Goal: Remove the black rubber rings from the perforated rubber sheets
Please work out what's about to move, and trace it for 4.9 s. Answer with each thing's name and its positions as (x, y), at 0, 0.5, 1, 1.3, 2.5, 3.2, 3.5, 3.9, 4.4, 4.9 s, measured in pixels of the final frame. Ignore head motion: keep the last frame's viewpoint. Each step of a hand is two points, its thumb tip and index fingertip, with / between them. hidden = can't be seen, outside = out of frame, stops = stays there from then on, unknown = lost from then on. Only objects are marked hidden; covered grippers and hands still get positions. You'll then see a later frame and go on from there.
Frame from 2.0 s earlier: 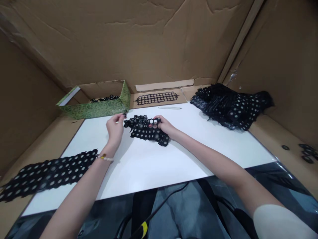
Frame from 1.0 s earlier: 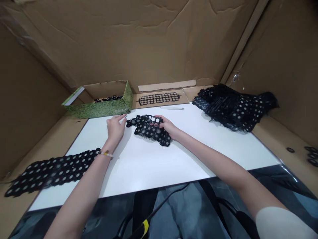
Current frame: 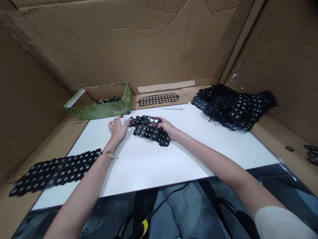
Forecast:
left hand: (126, 118)/(121, 113) (136, 124)/(135, 116) (143, 125)/(142, 121) (147, 128)/(147, 123) (127, 121)/(128, 120) (143, 123)/(142, 124) (121, 117)/(121, 116) (143, 125)/(143, 123) (120, 117)/(122, 116) (147, 129)/(146, 127)
right hand: (158, 128)/(153, 119) (159, 128)/(152, 119) (160, 129)/(151, 117) (159, 126)/(150, 119) (154, 127)/(150, 121) (150, 127)/(150, 120) (153, 128)/(151, 126) (152, 128)/(149, 121) (155, 129)/(149, 121) (153, 128)/(150, 116)

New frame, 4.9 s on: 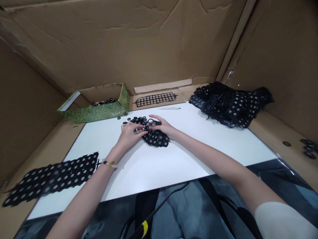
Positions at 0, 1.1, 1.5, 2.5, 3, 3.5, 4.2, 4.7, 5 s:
left hand: (145, 130)/(144, 128) (146, 130)/(144, 129) (128, 120)/(128, 122) (138, 123)/(137, 122) (140, 124)/(140, 123) (130, 120)/(134, 122) (147, 130)/(146, 128) (124, 119)/(126, 118) (135, 124)/(135, 119)

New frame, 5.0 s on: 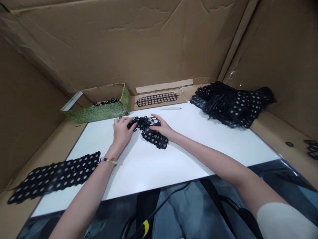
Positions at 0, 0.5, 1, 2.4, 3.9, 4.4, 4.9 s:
black perforated rubber sheet: (155, 134) (155, 134) (156, 133) (155, 131) (153, 129) (149, 128) (150, 128)
left hand: (137, 123)/(137, 119) (145, 128)/(148, 128) (123, 119)/(125, 118) (149, 129)/(149, 127) (146, 127)/(145, 124) (139, 122)/(140, 123) (131, 122)/(133, 122)

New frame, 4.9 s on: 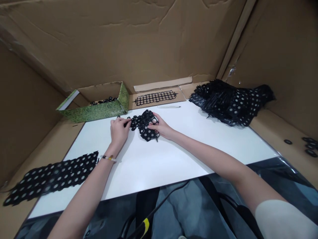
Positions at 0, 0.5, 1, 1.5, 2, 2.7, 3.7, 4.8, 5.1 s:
black perforated rubber sheet: (149, 127) (149, 125) (150, 125) (148, 122) (148, 123) (150, 120) (151, 119) (148, 118) (148, 118)
left hand: (129, 121)/(130, 121) (146, 128)/(145, 126) (129, 120)/(128, 118) (142, 126)/(144, 125) (130, 120)/(132, 120) (145, 128)/(146, 125) (147, 129)/(145, 130) (138, 122)/(139, 130) (113, 116)/(119, 120)
right hand: (148, 127)/(150, 113) (146, 129)/(150, 112) (148, 125)/(152, 115) (144, 128)/(147, 122) (143, 128)/(148, 127) (144, 128)/(147, 126) (150, 124)/(152, 122) (142, 125)/(145, 128) (144, 127)/(149, 128)

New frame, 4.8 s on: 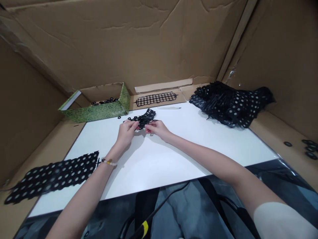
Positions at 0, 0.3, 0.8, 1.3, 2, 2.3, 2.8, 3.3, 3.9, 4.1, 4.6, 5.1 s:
left hand: (139, 123)/(139, 131) (113, 116)/(119, 120) (144, 127)/(143, 127) (136, 122)/(136, 121) (147, 131)/(147, 129) (145, 129)/(146, 130) (143, 129)/(144, 129) (134, 122)/(136, 122) (141, 126)/(142, 124) (147, 129)/(146, 128) (136, 122)/(138, 121) (144, 130)/(145, 130)
right hand: (142, 126)/(145, 128) (144, 127)/(149, 129) (148, 129)/(150, 126) (154, 125)/(155, 123) (153, 128)/(154, 124) (149, 126)/(154, 123) (145, 128)/(149, 128) (149, 121)/(152, 122) (148, 122)/(151, 123) (148, 124)/(150, 124) (145, 123)/(149, 124) (148, 125)/(147, 123)

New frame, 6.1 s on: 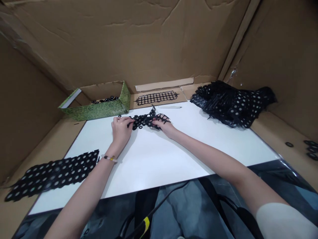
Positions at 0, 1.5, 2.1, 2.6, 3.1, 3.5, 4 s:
left hand: (133, 123)/(136, 123) (139, 124)/(138, 121) (141, 124)/(141, 124) (132, 122)/(135, 121) (144, 126)/(144, 126) (143, 128)/(144, 129) (137, 123)/(139, 125)

